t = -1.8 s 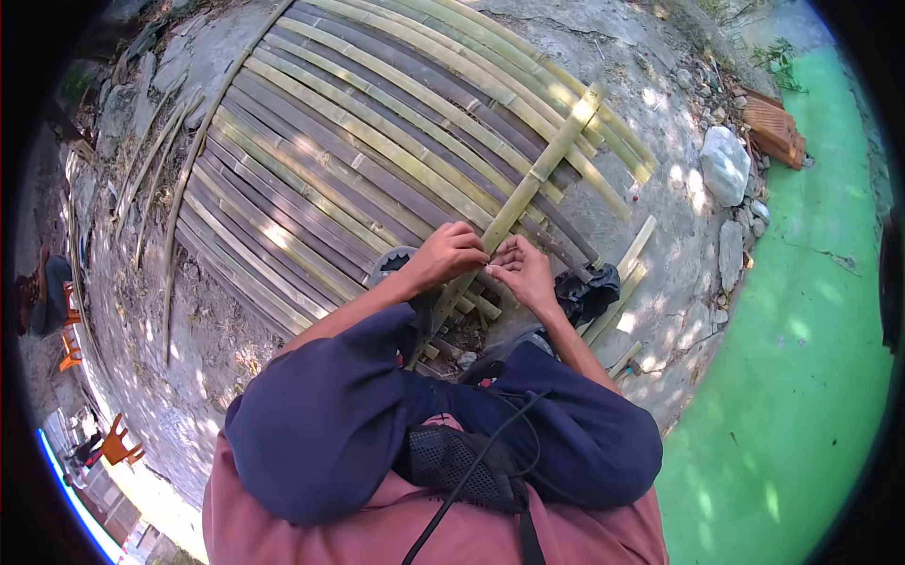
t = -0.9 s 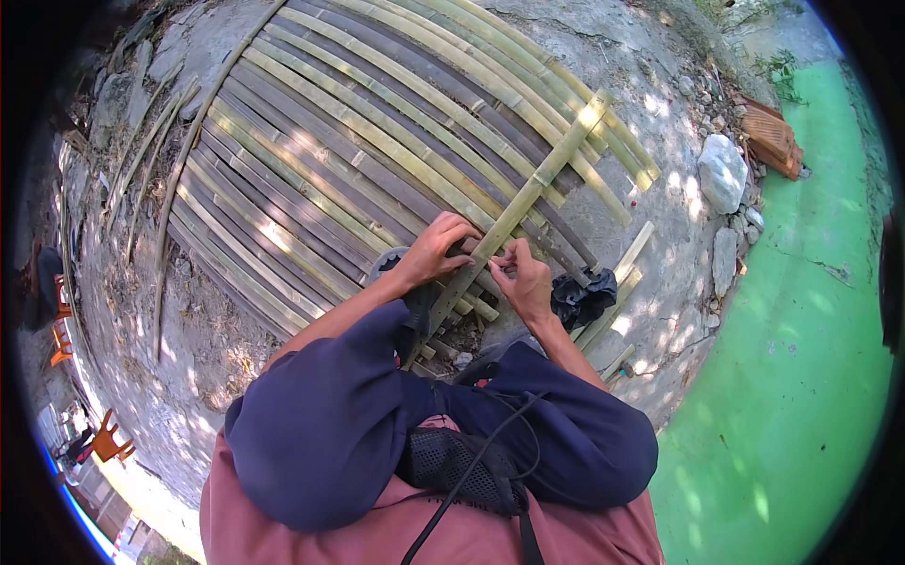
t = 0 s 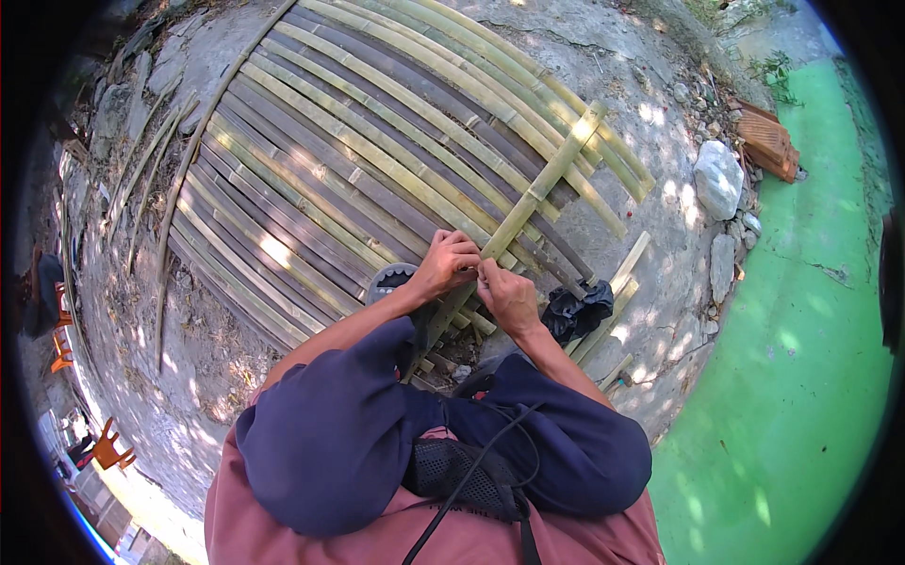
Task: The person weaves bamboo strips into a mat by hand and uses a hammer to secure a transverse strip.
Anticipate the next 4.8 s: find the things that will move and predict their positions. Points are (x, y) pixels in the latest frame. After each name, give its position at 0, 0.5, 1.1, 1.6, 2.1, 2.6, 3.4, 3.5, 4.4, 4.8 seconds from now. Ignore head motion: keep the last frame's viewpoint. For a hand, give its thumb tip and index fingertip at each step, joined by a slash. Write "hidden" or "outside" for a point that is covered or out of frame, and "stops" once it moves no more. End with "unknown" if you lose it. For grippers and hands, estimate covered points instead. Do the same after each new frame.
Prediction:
small metal nail: (478, 268) (475, 269) (478, 275) (478, 278) (470, 268) (451, 270) (434, 266) (439, 267) (480, 238) (482, 251)
left hand: (477, 278)/(479, 267) (473, 280)/(476, 269) (473, 277)/(472, 271) (474, 277)/(473, 270) (468, 269)/(464, 260) (450, 270)/(449, 265) (433, 270)/(433, 264) (438, 271)/(437, 265) (473, 241)/(482, 233) (475, 252)/(483, 246)
right hand: (481, 278)/(486, 274) (477, 282)/(483, 278) (485, 281)/(493, 270) (513, 288)/(518, 281) (531, 290)/(535, 284) (522, 300)/(543, 292) (527, 259)/(531, 255) (527, 259)/(530, 255) (528, 269)/(543, 262) (531, 274)/(546, 264)

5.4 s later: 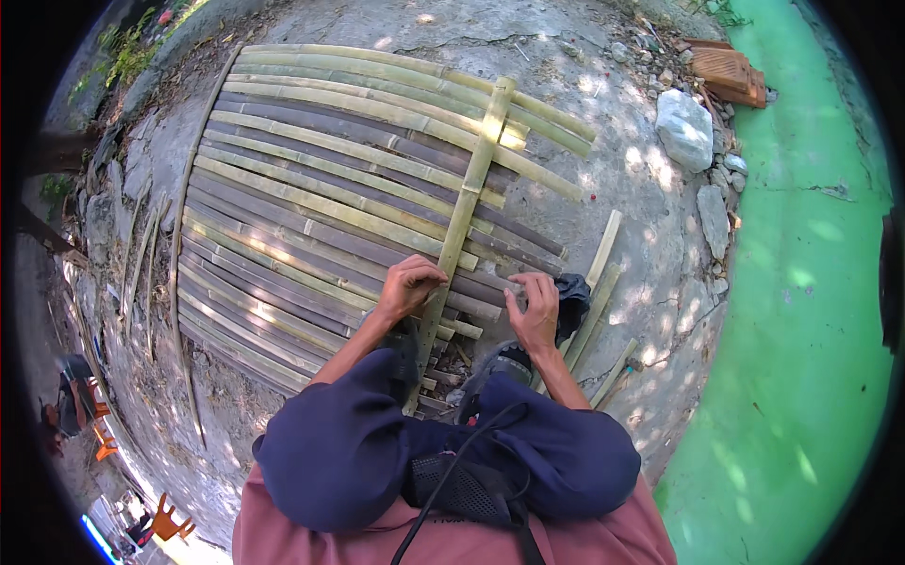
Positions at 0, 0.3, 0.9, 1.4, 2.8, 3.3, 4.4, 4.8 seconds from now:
hammer with teal handle: (617, 387) (617, 387) (630, 376) (492, 322) (470, 324) (473, 327) (492, 315) (475, 328)
right hand: (507, 291)/(513, 280) (602, 349)/(619, 343) (622, 389)/(630, 388) (502, 330)/(505, 318) (483, 333)/(480, 318) (481, 332)/(479, 317) (496, 326)/(498, 306) (478, 326)/(476, 307)

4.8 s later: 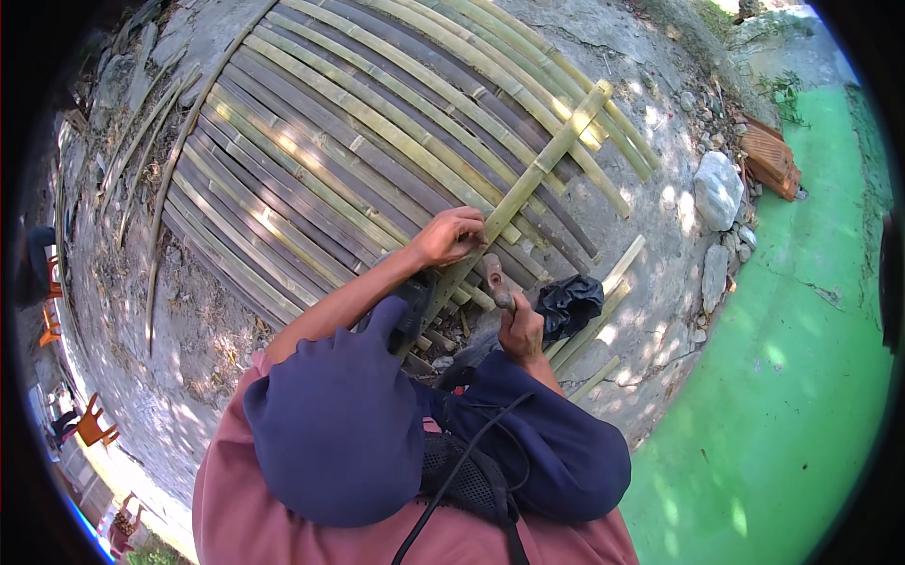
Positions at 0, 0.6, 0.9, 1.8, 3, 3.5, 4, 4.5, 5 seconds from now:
hammer with teal handle: (508, 301) (523, 314) (517, 304) (517, 293) (498, 283) (522, 294) (500, 285) (501, 292) (514, 299)

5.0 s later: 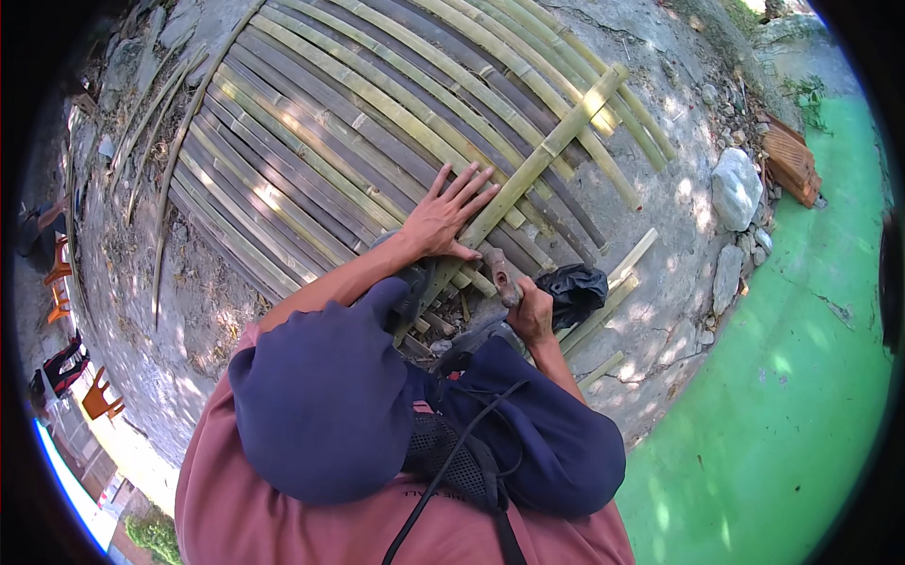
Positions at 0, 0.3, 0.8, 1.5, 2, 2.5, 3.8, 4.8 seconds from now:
hammer with teal handle: (513, 288) (504, 288) (504, 284) (502, 272) (519, 291) (558, 291) (557, 286) (500, 284)
left hand: (473, 266)/(496, 188) (466, 263)/(495, 186) (466, 262)/(493, 185) (468, 265)/(494, 187) (468, 256)/(476, 183) (482, 319)/(490, 313) (482, 295)/(488, 283) (467, 151)/(475, 110)
right hand: (506, 288)/(511, 275) (501, 290)/(505, 278) (502, 290)/(507, 278) (501, 286)/(507, 276) (514, 296)/(519, 291) (553, 283)/(552, 275) (549, 284)/(545, 280) (496, 287)/(502, 275)

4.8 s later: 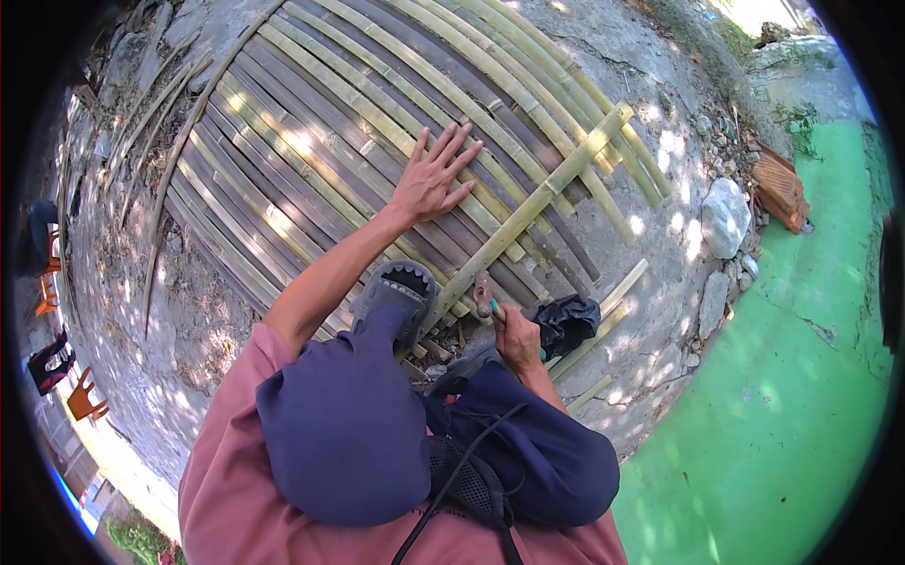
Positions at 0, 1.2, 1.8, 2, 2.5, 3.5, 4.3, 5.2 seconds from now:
hammer with teal handle: (498, 312) (630, 255) (586, 249) (589, 250) (585, 299) (528, 344) (527, 350) (526, 360)
bamboo slat mat with cross strip: (389, 160) (389, 160) (389, 160) (389, 160) (389, 160) (384, 157) (376, 183) (376, 185)
left hand: (472, 182)/(483, 141) (427, 205)/(422, 181) (217, 378)/(203, 368) (194, 388)/(189, 385) (447, 352)/(412, 293) (434, 311)/(431, 280) (439, 326)/(438, 295) (441, 338)/(438, 302)
right hand: (494, 315)/(500, 304) (623, 240)/(625, 249) (568, 254)/(586, 248) (569, 252)/(586, 246) (583, 293)/(577, 281) (532, 321)/(513, 315) (530, 329)/(514, 325) (527, 336)/(507, 327)

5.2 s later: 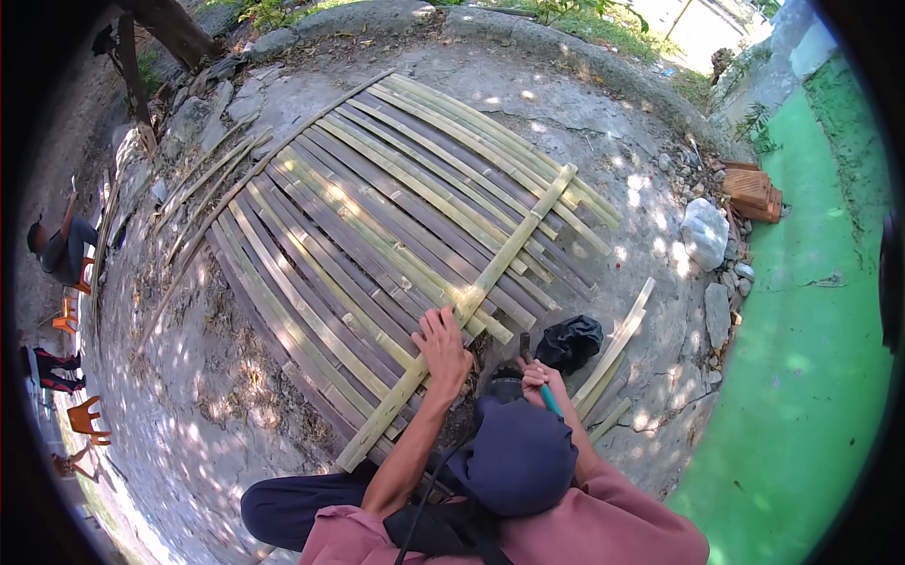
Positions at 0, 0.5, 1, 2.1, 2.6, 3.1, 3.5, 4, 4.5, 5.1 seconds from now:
hammer with teal handle: (539, 381) (536, 375) (536, 381) (531, 302) (535, 288) (547, 313) (519, 325) (530, 315) (534, 314) (528, 319)
left hand: (454, 354)/(450, 314) (454, 351)/(450, 310) (458, 345)/(457, 307) (507, 295)/(485, 238) (501, 297)/(485, 237) (497, 292)/(477, 247) (480, 320)/(442, 274) stops
right hand: (536, 356)/(516, 353) (533, 354)/(514, 351) (539, 376)/(524, 373) (526, 311)/(530, 294) (526, 297)/(532, 286) (537, 319)/(541, 305) (508, 329)/(501, 305) (512, 329)/(503, 305) (513, 331)/(502, 308) (522, 323)/(509, 299)

